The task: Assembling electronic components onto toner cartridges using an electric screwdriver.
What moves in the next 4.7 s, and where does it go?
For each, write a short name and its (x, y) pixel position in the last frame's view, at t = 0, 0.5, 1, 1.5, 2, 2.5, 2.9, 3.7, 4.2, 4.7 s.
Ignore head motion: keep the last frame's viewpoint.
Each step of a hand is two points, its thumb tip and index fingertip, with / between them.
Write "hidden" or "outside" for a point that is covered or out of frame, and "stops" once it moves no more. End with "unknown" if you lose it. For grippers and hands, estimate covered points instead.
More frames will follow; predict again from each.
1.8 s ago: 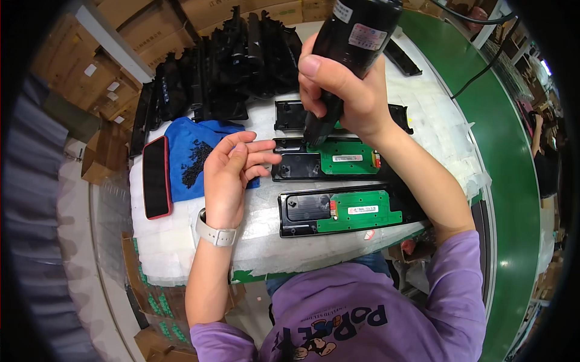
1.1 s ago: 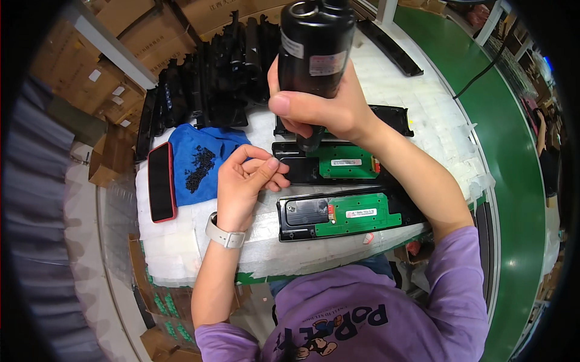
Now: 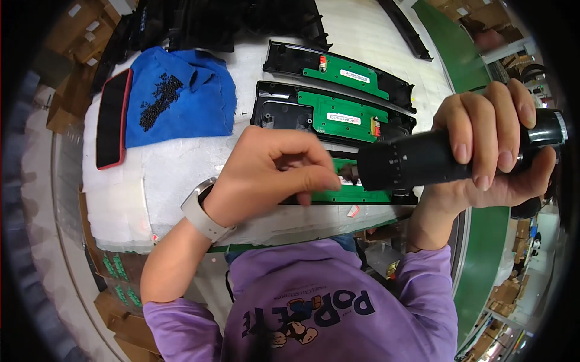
black electric screwdriver: (458, 152) (410, 160) (384, 147) (450, 151) (467, 153) (475, 148) (469, 149) (466, 148) (457, 172) (456, 192)
left hand: (323, 171)/(325, 168) (279, 117)/(298, 110) (282, 111)/(301, 108) (282, 105)/(331, 117) (325, 158)/(330, 158) (309, 132)/(325, 129) (316, 141)/(327, 146) (337, 194)/(346, 135) (318, 204)/(337, 171) (319, 201)/(333, 169)
right hand: (549, 174)/(529, 118) (484, 220)/(465, 132) (414, 246)/(405, 133) (543, 204)/(530, 139) (542, 189)/(527, 136) (553, 169)/(544, 122) (546, 173)/(530, 126) (538, 142)/(507, 98) (442, 252)/(442, 157) (412, 274)/(417, 185)

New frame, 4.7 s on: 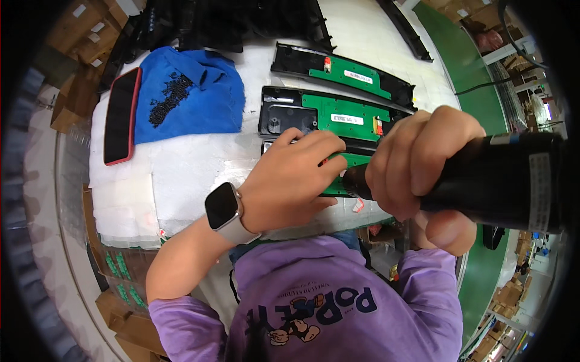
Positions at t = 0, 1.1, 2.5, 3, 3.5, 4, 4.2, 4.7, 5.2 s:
black electric screwdriver: (458, 181) (504, 168) (496, 161) (504, 134) (483, 103) (475, 95) (487, 116) (493, 140) (494, 144)
left hand: (328, 199)/(342, 168) (175, 77)/(174, 75) (340, 159)/(345, 153) (325, 141)/(327, 139) (328, 151)/(329, 145) (325, 134)/(330, 146) (325, 133)/(328, 141) (337, 158)/(333, 153) (334, 158)/(333, 154)
right hand: (420, 259)/(423, 175) (539, 218)/(522, 152) (545, 189)/(529, 136) (534, 148)/(507, 95) (467, 93)/(445, 72) (436, 101)/(424, 87) (445, 115)/(437, 95) (542, 158)/(524, 106) (541, 164)/(517, 109)

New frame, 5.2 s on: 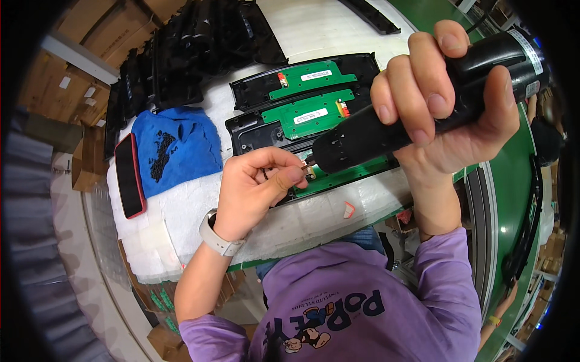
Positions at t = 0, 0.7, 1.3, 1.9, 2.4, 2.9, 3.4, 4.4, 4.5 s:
black electric screwdriver: (430, 107) (426, 144) (430, 145) (433, 120) (461, 100) (464, 101) (465, 117) (433, 128) (435, 130)
left hand: (300, 171)/(301, 167) (261, 139)/(281, 138) (278, 140)/(285, 145) (300, 166)/(297, 169) (253, 137)/(277, 136) (260, 134)/(282, 138) (279, 142)/(281, 143) (312, 174)/(308, 177) (311, 177)/(309, 179)
right hand: (523, 105)/(445, 39) (392, 239)/(364, 149) (465, 224)/(393, 140) (536, 133)/(474, 65) (502, 102)/(435, 67) (462, 120)/(422, 83) (429, 152)/(411, 111) (518, 115)/(480, 78) (519, 119)/(481, 82)

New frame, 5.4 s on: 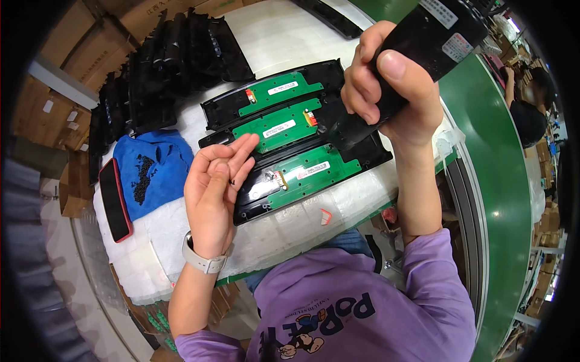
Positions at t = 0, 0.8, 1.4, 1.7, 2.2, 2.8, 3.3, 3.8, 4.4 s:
black electric screwdriver: (403, 72) (417, 103) (387, 125) (400, 119) (389, 127) (412, 118) (431, 142) (430, 167) (411, 137)
left hand: (224, 158)/(233, 146) (226, 153)/(259, 143) (267, 178)/(275, 164) (266, 180)/(272, 175) (279, 198)/(278, 194) (268, 185)/(271, 183) (272, 181)/(281, 177) (280, 185)/(286, 173) (276, 190)/(281, 181)
right hand: (388, 54)/(363, 53) (484, 108)/(403, 60) (477, 106)/(418, 68) (484, 90)/(442, 57) (474, 111)/(414, 77) (479, 92)/(420, 64) (450, 169)/(410, 110) (395, 224)/(390, 154) (512, 132)/(459, 79)

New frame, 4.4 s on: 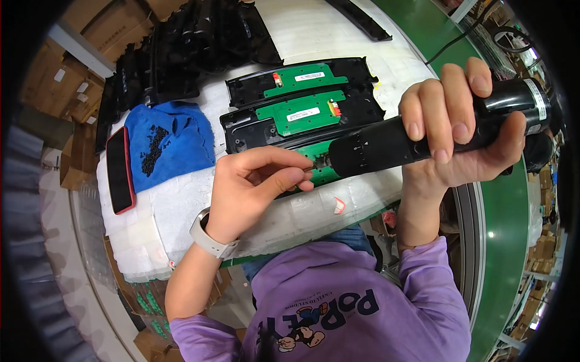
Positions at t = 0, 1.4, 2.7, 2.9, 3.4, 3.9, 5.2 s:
black electric screwdriver: (440, 129) (215, 141) (451, 98) (446, 96) (525, 107) (497, 109) (454, 94)
black panel with green circuit board and buttons: (322, 163) (322, 163) (322, 163) (322, 163) (322, 163) (322, 163) (321, 146)
left hand: (297, 172)/(303, 163) (215, 140)/(222, 130) (251, 148)/(250, 155) (252, 153)/(251, 161) (313, 196)/(311, 163) (308, 194)/(310, 163) (294, 165)/(289, 141)
right hand: (523, 136)/(484, 84) (223, 217)/(229, 169) (460, 92)/(408, 79) (445, 81)/(405, 69) (490, 112)/(456, 83) (488, 132)/(451, 98) (435, 80)/(437, 70)

